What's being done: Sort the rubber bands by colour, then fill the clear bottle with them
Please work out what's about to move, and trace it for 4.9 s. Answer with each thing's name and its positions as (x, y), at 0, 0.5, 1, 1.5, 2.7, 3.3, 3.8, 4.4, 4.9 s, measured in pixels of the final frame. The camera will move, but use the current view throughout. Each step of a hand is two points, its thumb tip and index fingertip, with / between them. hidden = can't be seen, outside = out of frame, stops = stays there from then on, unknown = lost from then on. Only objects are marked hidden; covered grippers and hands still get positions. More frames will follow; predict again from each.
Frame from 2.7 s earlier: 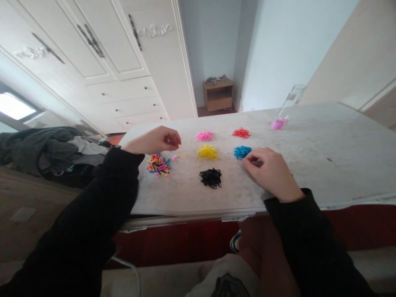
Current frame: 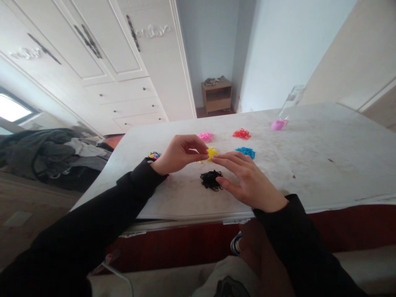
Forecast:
pink rubber band: (202, 162) (198, 136) (199, 135) hidden hidden hidden hidden hidden hidden
left hand: (210, 157)/(204, 152) (201, 139)/(194, 137) (196, 140)/(195, 135) (198, 144)/(201, 137) (196, 143)/(198, 136) (172, 157)/(170, 156) (171, 159)/(172, 156) (169, 156)/(170, 150) (166, 166)/(171, 159)
right hand: (217, 178)/(209, 161) (221, 174)/(217, 166) (222, 173)/(218, 169) (222, 174)/(219, 172) (222, 174)/(221, 176) (223, 175)/(221, 177) stops

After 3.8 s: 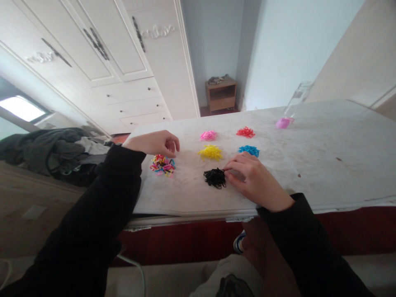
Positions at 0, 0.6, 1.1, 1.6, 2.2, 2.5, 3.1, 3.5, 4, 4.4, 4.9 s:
left hand: (175, 157)/(176, 154) (173, 154)/(174, 149) (170, 164)/(175, 157) (170, 164)/(174, 156) (169, 157)/(174, 150) (170, 153)/(173, 146) (169, 154)/(173, 147) (169, 152)/(171, 146) stops

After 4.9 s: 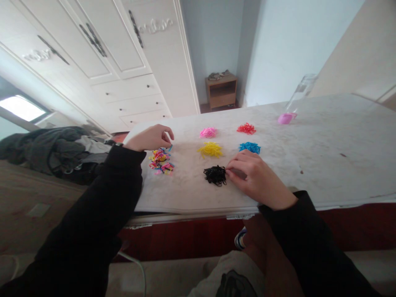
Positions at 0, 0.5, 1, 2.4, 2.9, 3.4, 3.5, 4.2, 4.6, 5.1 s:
blue rubber band: hidden (190, 144) hidden (219, 165) (246, 148) hidden hidden hidden hidden hidden
pink rubber band: hidden hidden hidden (218, 167) (216, 163) (207, 143) (205, 138) (202, 134) hidden hidden
left hand: (170, 148)/(172, 143) (189, 145)/(190, 136) (216, 170)/(221, 161) (217, 171)/(220, 163) (214, 165)/(216, 158) (207, 142)/(205, 142) (206, 140)/(202, 138) (204, 138)/(202, 128) (204, 141)/(204, 130) (182, 132)/(180, 132)
right hand: (228, 170)/(229, 177) (228, 167)/(228, 172) (230, 167)/(230, 171) (223, 167)/(221, 170) (250, 149)/(247, 153) (262, 146)/(261, 146) (264, 147)/(262, 145) (260, 152)/(260, 150) (259, 152)/(259, 152) (259, 154)/(259, 154)

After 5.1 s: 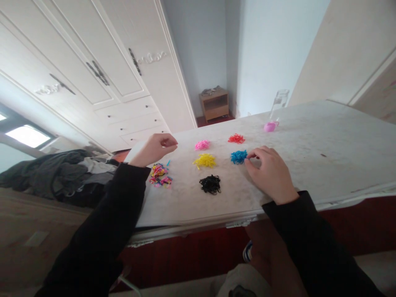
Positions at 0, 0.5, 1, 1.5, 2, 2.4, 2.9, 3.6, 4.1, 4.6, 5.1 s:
black rubber band: hidden hidden hidden hidden hidden hidden hidden (202, 164) (203, 168) (207, 172) (214, 181)
left hand: (178, 147)/(176, 147) (168, 160)/(165, 160) (163, 166)/(163, 163) (163, 162)/(165, 157) (164, 161)/(163, 156) (166, 160)/(165, 156) (168, 158)/(165, 153) (204, 158)/(196, 156) (208, 163)/(199, 160) stops
right hand: (248, 161)/(248, 161) (249, 161)/(249, 162) (249, 161)/(249, 164) (249, 161)/(249, 165) (248, 161)/(249, 166) (248, 162)/(249, 167) (248, 161)/(249, 167) (216, 182)/(210, 171) (210, 189)/(203, 174) (212, 185)/(205, 176) (214, 183)/(219, 191)

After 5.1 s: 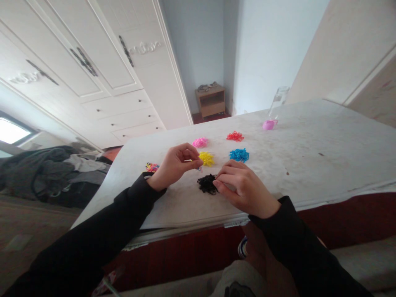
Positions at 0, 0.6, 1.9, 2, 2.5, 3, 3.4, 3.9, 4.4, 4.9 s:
blue rubber band: (201, 167) (204, 169) (206, 170) (206, 170) (205, 169) (207, 166) (248, 147) (244, 153) hidden hidden
pink rubber band: (200, 170) (204, 171) hidden hidden (203, 168) (204, 166) (202, 164) (192, 156) (190, 147) (193, 144)
left hand: (207, 165)/(198, 158) (208, 166)/(199, 158) (207, 174)/(203, 165) (207, 174)/(203, 166) (205, 173)/(202, 166) (207, 174)/(202, 164) (205, 167)/(200, 163) (195, 152)/(190, 152) (193, 146)/(187, 146) (193, 150)/(194, 142)
right hand: (214, 183)/(219, 191) (214, 182)/(217, 188) (211, 190)/(202, 175) (211, 190)/(202, 176) (222, 175)/(216, 170) (213, 184)/(206, 170) (250, 156)/(247, 151) (246, 161)/(242, 157) stops

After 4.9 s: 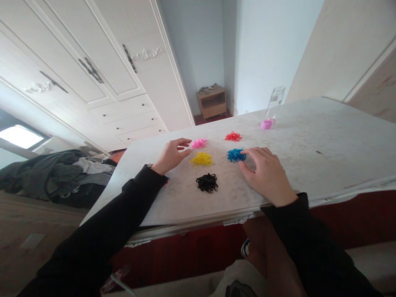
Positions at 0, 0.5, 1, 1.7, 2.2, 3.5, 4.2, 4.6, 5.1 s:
pink rubber band: (165, 186) (165, 186) (165, 186) (165, 186) (146, 196) hidden hidden hidden hidden
left hand: (192, 151)/(193, 143) (170, 148)/(168, 150) (166, 155)/(161, 157) (146, 170)/(141, 174) (146, 197)/(145, 195) (145, 175)/(146, 174) (143, 170)/(144, 170) (141, 169)/(143, 170) (145, 169)/(144, 170)
right hand: (242, 162)/(240, 156) (242, 162)/(241, 157) (242, 161)/(240, 157) (242, 159)/(242, 154) (244, 161)/(243, 158) (245, 163)/(244, 165) stops

